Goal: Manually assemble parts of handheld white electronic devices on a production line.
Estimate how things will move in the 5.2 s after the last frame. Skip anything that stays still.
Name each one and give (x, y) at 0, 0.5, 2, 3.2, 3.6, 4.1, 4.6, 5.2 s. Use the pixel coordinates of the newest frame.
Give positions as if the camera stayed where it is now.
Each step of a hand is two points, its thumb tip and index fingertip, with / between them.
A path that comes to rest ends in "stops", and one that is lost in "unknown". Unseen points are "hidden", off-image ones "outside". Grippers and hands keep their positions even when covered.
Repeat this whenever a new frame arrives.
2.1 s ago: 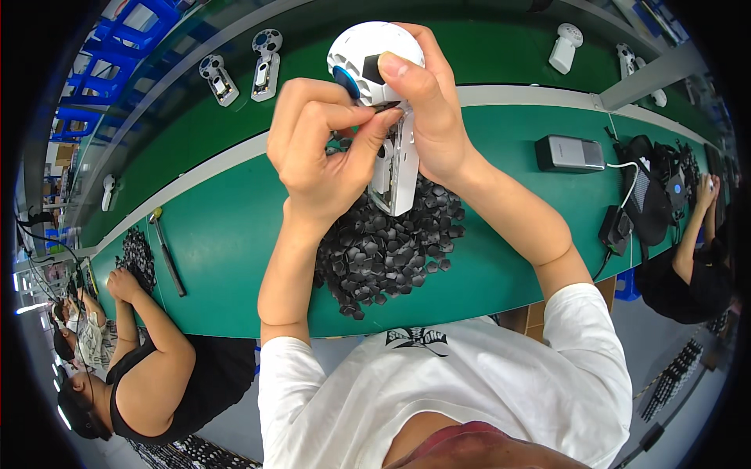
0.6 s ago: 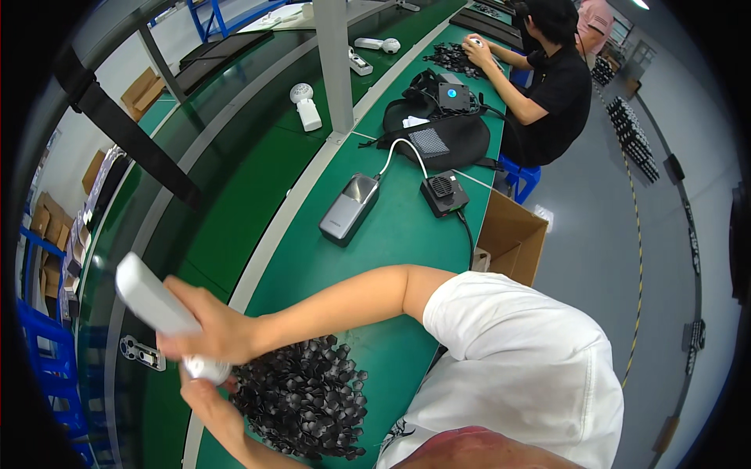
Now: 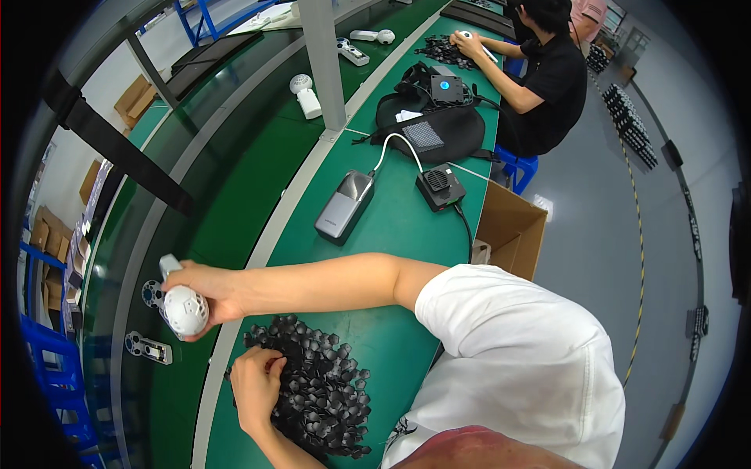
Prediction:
white handheld fan with soccer-ball head: (182, 300) (177, 277) (150, 319) (177, 357) (178, 366) (184, 372) (170, 372) (165, 355)
black pentagon panel: hidden hidden (176, 397) hidden (217, 404) (220, 410) (201, 386) (190, 394)
left hand: (284, 364)/(275, 356) (217, 357)/(215, 359) (183, 397)/(170, 400) (207, 394)/(182, 400) (229, 405)/(190, 404) (226, 405)/(177, 389) (193, 398)/(162, 380) (197, 388)/(177, 399)
right hand: (162, 293)/(165, 283) (157, 257)/(160, 259) (153, 301)/(139, 303) (225, 396)/(170, 376) (228, 398)/(171, 380) (227, 397)/(170, 384) (220, 405)/(159, 372) (207, 393)/(149, 359)

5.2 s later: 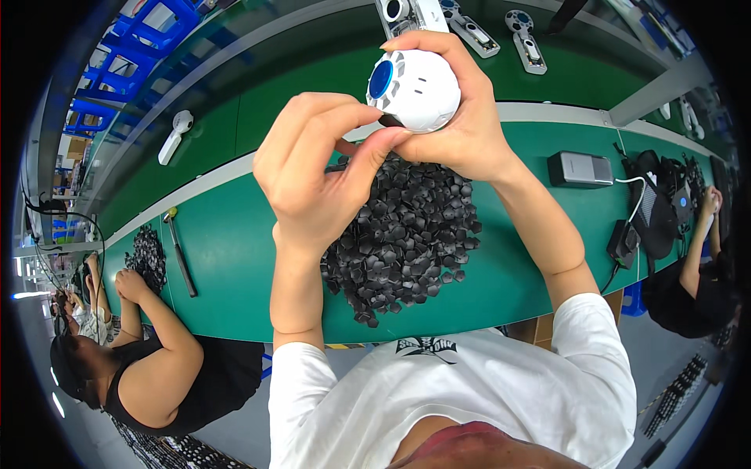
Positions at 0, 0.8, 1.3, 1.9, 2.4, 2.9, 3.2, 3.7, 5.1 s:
white handheld fan with soccer-ball head: (413, 68) (423, 79) (395, 95) (388, 91) (428, 52) (430, 48) (415, 65) (414, 62) (410, 73)
black pentagon panel: (391, 121) (395, 146) (401, 169) (409, 149) hidden hidden hidden hidden hidden
black pentagon panel: hidden hidden hidden hidden hidden (378, 129) (380, 122) (359, 118) (391, 126)
left hand: (401, 126)/(372, 107) (400, 154)/(371, 143) (401, 162)/(344, 128) (408, 156)/(363, 109) (374, 124)/(368, 113) (378, 144)/(371, 133) (369, 134)/(363, 123) (357, 122)/(352, 116) (386, 131)/(372, 129)
right hand: (394, 140)/(388, 50) (397, 151)/(386, 64) (394, 183)/(367, 97) (402, 175)/(366, 91) (398, 108)/(397, 50) (408, 81)/(407, 28) (391, 144)/(384, 76) (386, 139)/(380, 73) (375, 158)/(371, 94)

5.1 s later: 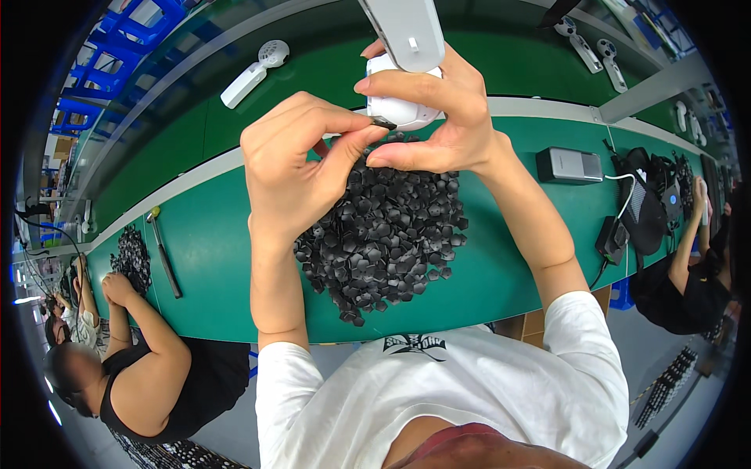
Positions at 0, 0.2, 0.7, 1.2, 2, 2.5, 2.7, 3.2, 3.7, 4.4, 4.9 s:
white handheld fan with soccer-ball head: (405, 68) (402, 81) (405, 76) (426, 54) (416, 51) (420, 51) (413, 54) (401, 58) (401, 53) (359, 65) (394, 69)
black pentagon panel: (383, 123) (395, 139) (399, 118) (415, 80) (411, 83) hidden hidden hidden hidden hidden hidden
left hand: (378, 128)/(364, 125) (374, 128)/(350, 123) (352, 94)/(353, 104) (402, 156)/(391, 146) (393, 150)/(381, 151) (388, 163)/(389, 152) (392, 168)/(390, 157) (391, 167)/(382, 156) (387, 147)/(380, 143) (376, 92)/(369, 93) (389, 83)/(368, 74)
right hand: (366, 156)/(363, 89) (367, 165)/(363, 105) (379, 135)/(371, 95) (389, 91)/(390, 49) (389, 99)/outside (398, 70)/(402, 4) (388, 79)/(400, 3) (391, 76)/(405, 5) (382, 98)/outside (376, 103)/(389, 40) (391, 90)/(383, 50)

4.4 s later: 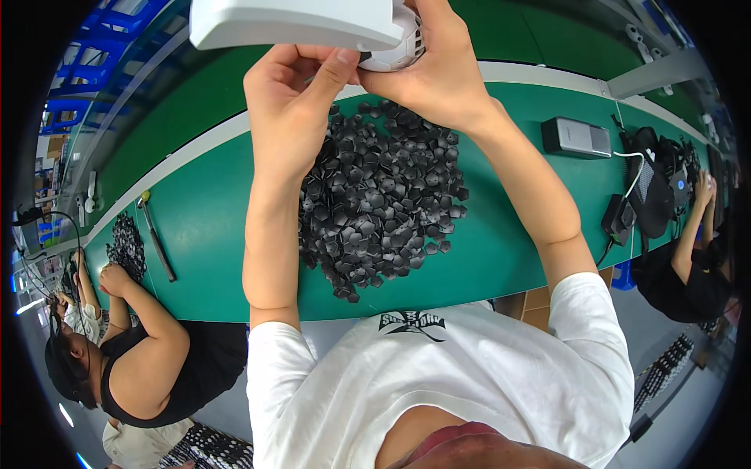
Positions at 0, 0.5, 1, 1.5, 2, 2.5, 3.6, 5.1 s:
white handheld fan with soccer-ball head: (346, 28) (384, 32) (381, 24) (497, 24) (662, 118) stops
left hand: (355, 52)/(348, 54) (370, 41)/(348, 34) (341, 41)/(336, 28) (287, 61)/(292, 67) (285, 70)/(286, 75) (260, 83)/(270, 85) (337, 84)/(336, 80) (424, 120)/(422, 118)
right hand: (357, 64)/outside (373, 49)/(363, 6) (360, 47)/outside (520, 17)/outside (414, 30)/(398, 31) (397, 60)/(387, 53) (437, 35)/(415, 28) (520, 81)/(495, 66)

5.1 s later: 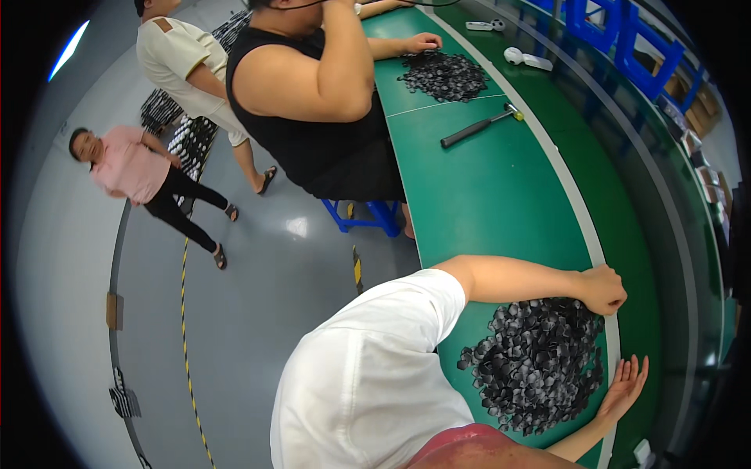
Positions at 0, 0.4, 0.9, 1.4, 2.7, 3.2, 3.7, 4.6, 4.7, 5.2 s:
black pentagon panel: hidden (619, 327) (623, 320) (619, 302) (619, 316) hidden hidden hidden hidden hidden
left hand: (610, 307)/(610, 306) (617, 334)/(616, 329) (618, 341)/(618, 334) (610, 322)/(613, 316) (611, 337)/(613, 324) (643, 294)/(630, 299) (644, 282)/(632, 283) (648, 277)/(641, 278) (648, 275)/(641, 278) (650, 267)/(640, 272)
right hand: (643, 374)/(646, 355) (641, 401)/(646, 380) (659, 375)/(660, 357) (664, 351)/(663, 335) (659, 367)/(660, 349) unknown

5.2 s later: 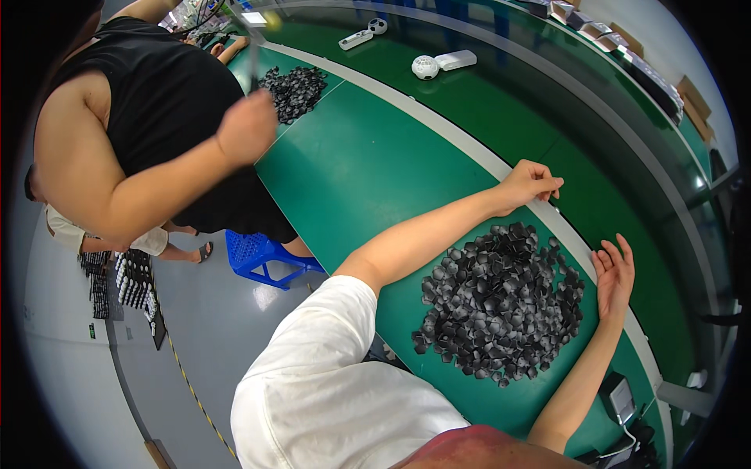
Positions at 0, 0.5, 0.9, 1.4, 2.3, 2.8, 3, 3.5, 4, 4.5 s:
left hand: (561, 183)/(552, 194) (558, 179)/(550, 191) (552, 177)/(547, 185) (541, 167)/(529, 174) (542, 218)/(534, 217) (255, 344)/outside (283, 363)/outside (263, 362)/outside (255, 404)/outside (191, 334)/(252, 405)
right hand: (621, 254)/(616, 234) (610, 262)/(615, 254) (610, 262)/(615, 249) (610, 266)/(614, 250) (615, 252)/(613, 242) stops

